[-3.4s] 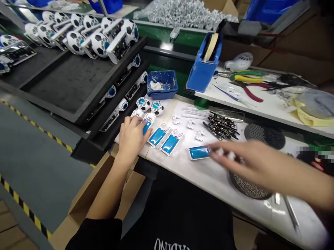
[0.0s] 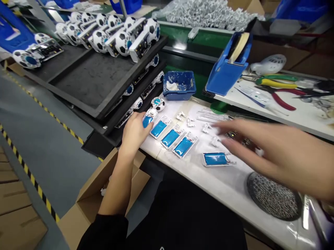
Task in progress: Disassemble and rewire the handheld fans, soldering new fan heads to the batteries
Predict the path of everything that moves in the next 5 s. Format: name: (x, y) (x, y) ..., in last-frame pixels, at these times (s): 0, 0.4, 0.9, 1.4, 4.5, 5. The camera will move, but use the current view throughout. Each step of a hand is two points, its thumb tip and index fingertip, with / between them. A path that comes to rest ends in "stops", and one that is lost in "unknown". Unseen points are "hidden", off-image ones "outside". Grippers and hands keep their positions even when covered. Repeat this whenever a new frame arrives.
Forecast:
soccer-pattern fan head: (158, 103) (153, 108) (157, 100) (278, 145) hidden hidden
left hand: (151, 122)/(147, 113) (145, 128)/(144, 121) (145, 128)/(144, 122) (246, 151)/(235, 136) (128, 180)/(127, 182) (114, 181)/(112, 181)
right hand: (224, 147)/(212, 131) (150, 113)/(153, 105) (152, 106)/(155, 101) (260, 153)/(295, 131) unknown

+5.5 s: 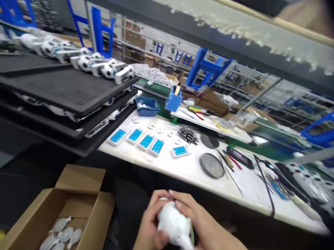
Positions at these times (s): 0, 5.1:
left hand: (158, 239)/(170, 208) (67, 62)/(57, 55)

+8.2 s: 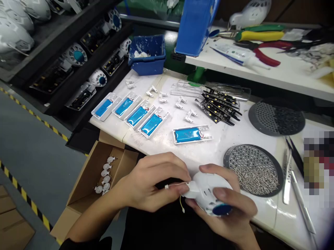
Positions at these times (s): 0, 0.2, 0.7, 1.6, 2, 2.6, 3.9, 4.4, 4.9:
white fan head with blue center: (213, 194) (213, 191) (210, 187) (213, 182) (234, 200) (240, 198) (220, 183) (223, 182) (230, 190)
small white plastic hinge piece: (191, 116) (191, 116) (191, 116) (191, 116) (191, 116) (193, 115) (193, 176) (194, 168) (200, 172)
left hand: (189, 190)/(195, 181) (183, 182)/(194, 178) (182, 174)/(188, 174) (184, 180)/(186, 179) (190, 157)/(199, 149) (191, 120)/(192, 120) (187, 184)/(208, 171) (205, 173)/(197, 161) (211, 175)/(199, 166)

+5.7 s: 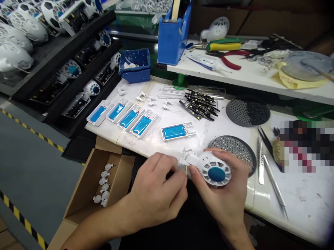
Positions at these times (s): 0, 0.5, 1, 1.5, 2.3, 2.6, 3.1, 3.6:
white fan head with blue center: (213, 169) (216, 175) (258, 170) (221, 155) (197, 145) (194, 143) (196, 147) (199, 145)
white handle shell with blue battery: (174, 131) (174, 131) (179, 132) (178, 149) (170, 148) (170, 147) (175, 148) (174, 148)
small white plastic hinge piece: (185, 158) (186, 164) (217, 155) (194, 153) hidden hidden hidden hidden
left hand: (182, 179)/(186, 180) (173, 172)/(182, 169) (191, 141)/(192, 128) (178, 146)/(180, 149) (167, 145)/(171, 147) (167, 144)/(171, 147) (172, 154)/(177, 142) (175, 154)/(179, 140)
right hand: (194, 167)/(217, 153) (196, 172)/(213, 157) (229, 165)/(251, 150) (205, 154)/(205, 140) (182, 147)/(183, 145) (180, 147)/(181, 144) (183, 150)/(183, 146) (186, 148)/(190, 129)

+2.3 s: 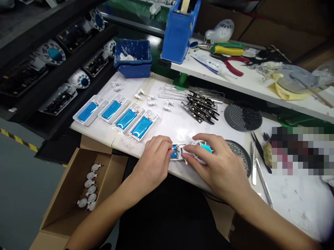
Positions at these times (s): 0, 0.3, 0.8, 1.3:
left hand: (171, 149)/(175, 152) (171, 149)/(175, 152) (175, 158)/(180, 146) (178, 159)/(183, 144)
right hand: (187, 152)/(187, 149) (184, 152)/(185, 149) (187, 155)/(186, 151) (192, 154)/(198, 134)

